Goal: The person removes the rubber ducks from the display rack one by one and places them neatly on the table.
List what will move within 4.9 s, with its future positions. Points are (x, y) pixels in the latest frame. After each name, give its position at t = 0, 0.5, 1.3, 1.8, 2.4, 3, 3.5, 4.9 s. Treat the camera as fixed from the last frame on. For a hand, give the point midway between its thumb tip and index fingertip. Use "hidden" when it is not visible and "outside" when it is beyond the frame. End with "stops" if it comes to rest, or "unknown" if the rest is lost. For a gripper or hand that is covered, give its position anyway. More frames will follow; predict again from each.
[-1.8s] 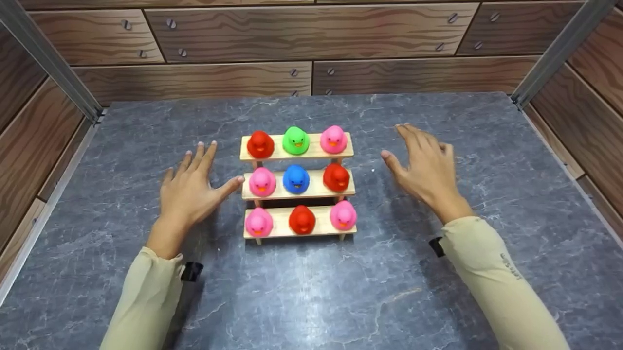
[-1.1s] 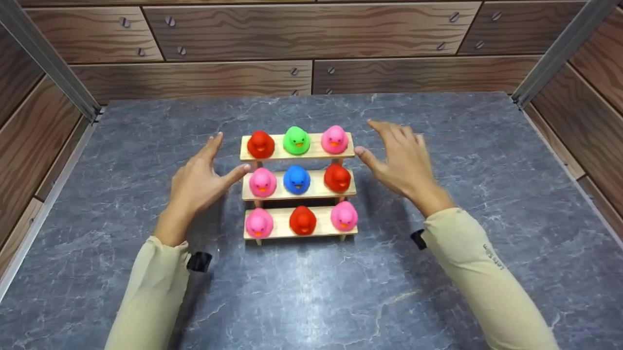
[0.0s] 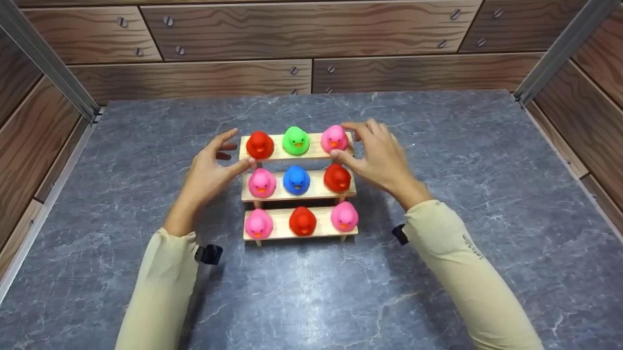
pink rubber duck: (334, 139) (334, 140) (335, 139) (345, 137) (370, 141) (374, 157) (373, 166) (369, 178)
right hand: (346, 146) (342, 148) (344, 147) (355, 147) (379, 150) (383, 165) (384, 174) (382, 183)

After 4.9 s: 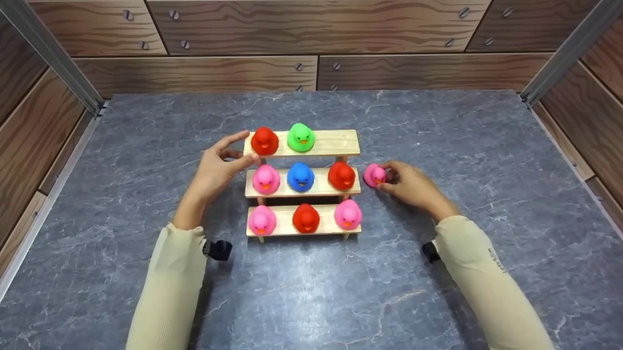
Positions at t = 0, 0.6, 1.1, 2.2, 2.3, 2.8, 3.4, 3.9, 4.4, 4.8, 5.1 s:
green rubber duck: (301, 138) (301, 138) (301, 138) (301, 138) (301, 138) (301, 138) (301, 138) (301, 137) (314, 133) (331, 130) (351, 124)
right hand: (386, 182) (387, 172) (376, 159) (329, 139) (326, 140) (317, 143) (311, 144) (311, 144) (324, 140) (341, 138) (362, 133)

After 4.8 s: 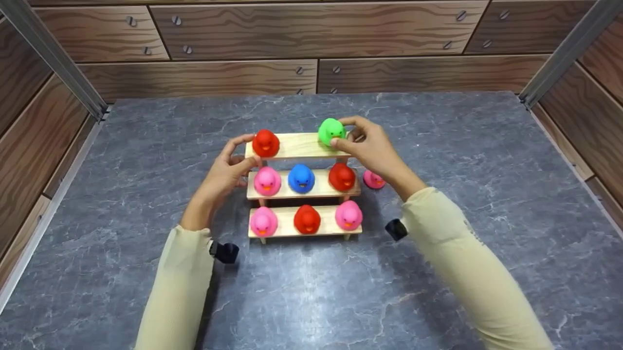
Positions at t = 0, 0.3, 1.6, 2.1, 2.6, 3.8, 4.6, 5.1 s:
green rubber duck: (331, 132) (351, 126) (399, 149) (401, 159) (404, 167) (400, 177) stops
right hand: (341, 140) (362, 134) (408, 156) (410, 165) (413, 171) (410, 183) (410, 179) (408, 165)

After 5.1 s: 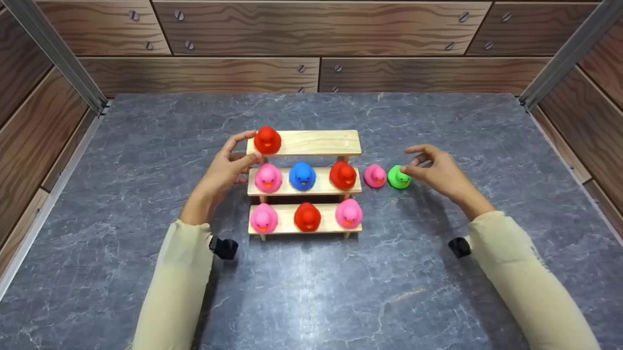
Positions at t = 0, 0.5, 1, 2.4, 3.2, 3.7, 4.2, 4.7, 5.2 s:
right hand: (409, 165) (403, 154) (391, 150) (336, 143) (315, 140) (299, 137) (286, 141) (276, 143) (276, 142)

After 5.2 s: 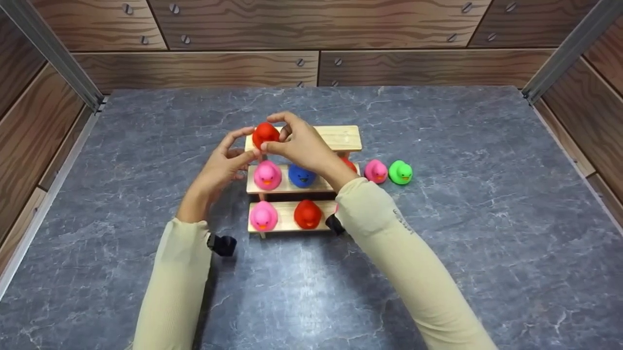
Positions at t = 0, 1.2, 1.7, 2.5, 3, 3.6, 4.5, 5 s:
red rubber duck: (266, 135) (267, 135) (280, 127) (307, 124) (332, 125) (372, 126) (411, 137) (429, 145)
right hand: (275, 139) (276, 143) (290, 135) (317, 132) (341, 132) (381, 135) (418, 144) (435, 151)

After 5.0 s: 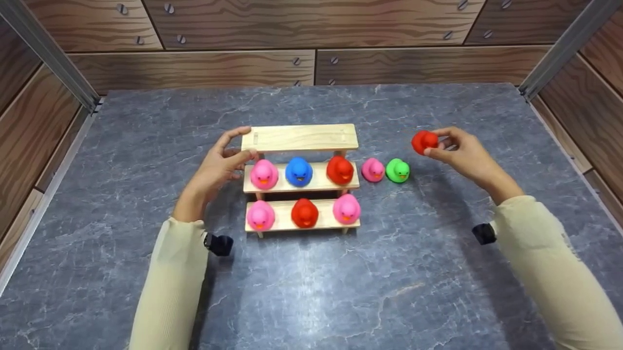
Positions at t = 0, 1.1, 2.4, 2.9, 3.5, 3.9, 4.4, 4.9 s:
red rubber duck: (425, 143) (425, 167) (422, 173) (421, 171) (421, 171) (421, 171) (421, 171) hidden
right hand: (432, 149) (434, 171) (431, 179) (435, 172) (436, 163) (425, 164) (412, 168) (393, 169)

